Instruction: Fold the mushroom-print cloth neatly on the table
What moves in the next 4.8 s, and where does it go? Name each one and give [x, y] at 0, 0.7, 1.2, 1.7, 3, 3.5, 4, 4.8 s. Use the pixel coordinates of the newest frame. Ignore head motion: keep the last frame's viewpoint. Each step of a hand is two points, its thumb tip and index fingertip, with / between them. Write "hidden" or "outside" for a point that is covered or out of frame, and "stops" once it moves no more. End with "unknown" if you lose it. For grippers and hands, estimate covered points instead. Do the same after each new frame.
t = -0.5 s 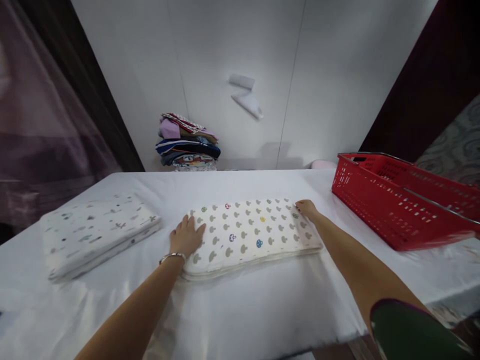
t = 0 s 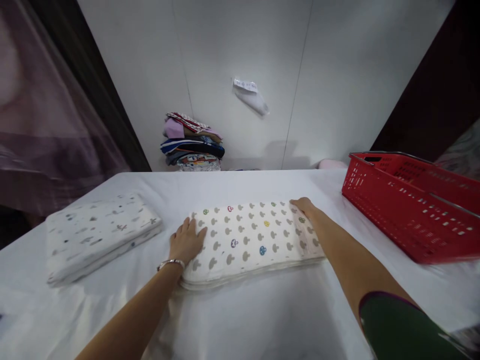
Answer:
right hand: [290, 202]/[295, 206] [302, 207]/[303, 211] [313, 229]/[317, 235] [318, 231]/[320, 236] [305, 218]/[308, 223] [297, 205]/[299, 211] [285, 208]/[287, 200] [289, 224]/[290, 215]

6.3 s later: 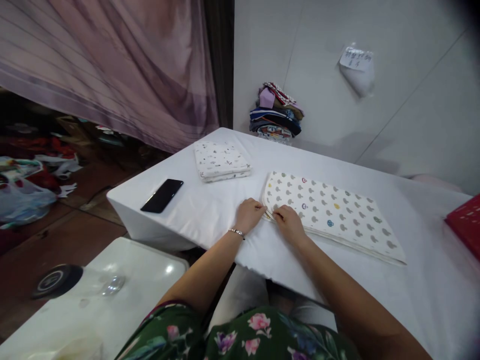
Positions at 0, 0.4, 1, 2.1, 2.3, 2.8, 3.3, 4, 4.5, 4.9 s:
left hand: [266, 207]/[264, 211] [264, 208]/[264, 211] [265, 206]/[264, 212] [267, 207]/[263, 212] [268, 207]/[263, 212] [284, 218]/[284, 214] [288, 222]/[286, 223] [295, 227]/[295, 223] [304, 227]/[302, 225] [313, 232]/[313, 226]
right hand: [275, 214]/[272, 217] [273, 214]/[271, 217] [269, 219]/[269, 218] [277, 222]/[272, 216] [299, 228]/[294, 222] [307, 227]/[301, 224] [307, 228]/[300, 226] [332, 235]/[325, 229] stops

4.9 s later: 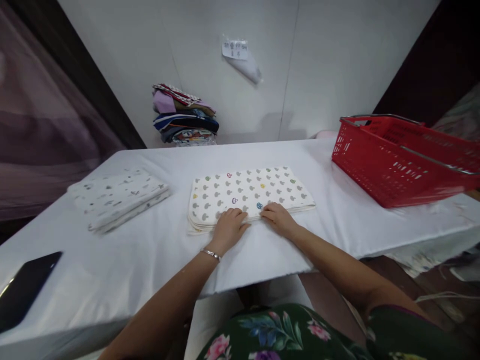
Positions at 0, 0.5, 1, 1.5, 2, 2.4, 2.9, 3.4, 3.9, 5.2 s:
left hand: [247, 224]/[247, 218] [248, 221]/[249, 218] [248, 220]/[250, 217] [248, 221]/[249, 216] [248, 221]/[250, 217] [248, 221]/[250, 217] [247, 221]/[250, 218] [244, 223]/[245, 222] [234, 218]/[233, 225] [228, 184]/[222, 177]
right hand: [263, 217]/[259, 217] [293, 209]/[287, 207] [292, 208]/[288, 210] [292, 205]/[291, 209] [296, 211]/[290, 209] [306, 208]/[298, 205] [308, 209]/[300, 206] [309, 206]/[300, 206] [282, 204]/[282, 195] [262, 178]/[265, 170]

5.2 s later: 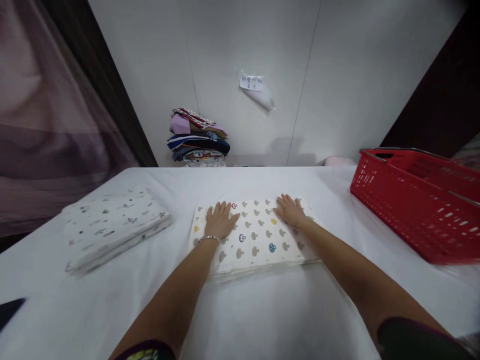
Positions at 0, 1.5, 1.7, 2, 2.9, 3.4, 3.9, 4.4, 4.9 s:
mushroom-print cloth: [258, 234] [265, 236] [268, 237] [268, 242] [261, 245] stops
left hand: [238, 215]/[231, 204] [216, 228]/[210, 220] [197, 239]/[194, 233] [189, 264]/[189, 274] [191, 279]/[194, 282] [188, 271]/[192, 283] [192, 274]/[196, 276] [192, 269]/[198, 272] [188, 273]/[193, 275]

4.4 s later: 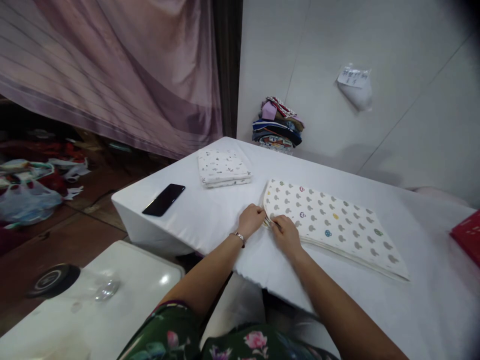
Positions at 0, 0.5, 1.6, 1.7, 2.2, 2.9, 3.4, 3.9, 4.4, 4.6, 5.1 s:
mushroom-print cloth: [326, 222] [326, 221] [325, 219] [326, 218] [327, 219] [327, 218] [326, 217] [323, 214] [318, 213] stops
left hand: [262, 212]/[264, 217] [260, 213]/[261, 216] [271, 216]/[271, 219] [270, 216]/[271, 219] [281, 222]/[279, 224] [283, 227]/[283, 227] [281, 226]/[281, 229] [291, 230]/[291, 228] stops
right hand: [273, 223]/[270, 224] [272, 224]/[266, 219] [280, 240]/[272, 228] [293, 241]/[284, 230] [308, 236]/[302, 234] [302, 231]/[297, 232] [302, 234]/[295, 233] [298, 235]/[293, 233] [372, 258]/[363, 253] [419, 273]/[408, 270] [393, 262]/[405, 275]

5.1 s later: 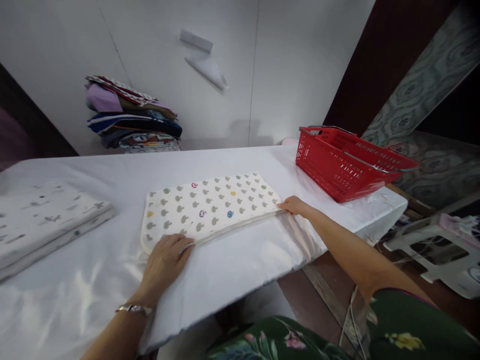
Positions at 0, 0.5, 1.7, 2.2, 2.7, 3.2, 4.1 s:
left hand: [192, 246]/[194, 243] [190, 247]/[192, 244] [165, 242]/[163, 247] [156, 242]/[157, 247] [174, 218]/[166, 210] [178, 210]/[167, 205] [185, 199]/[172, 192]
right hand: [278, 206]/[285, 210] [281, 207]/[286, 209] [281, 209]/[281, 200] [275, 199]/[279, 196] [257, 194]/[258, 183] [254, 196]/[257, 187] [219, 189]/[221, 178]

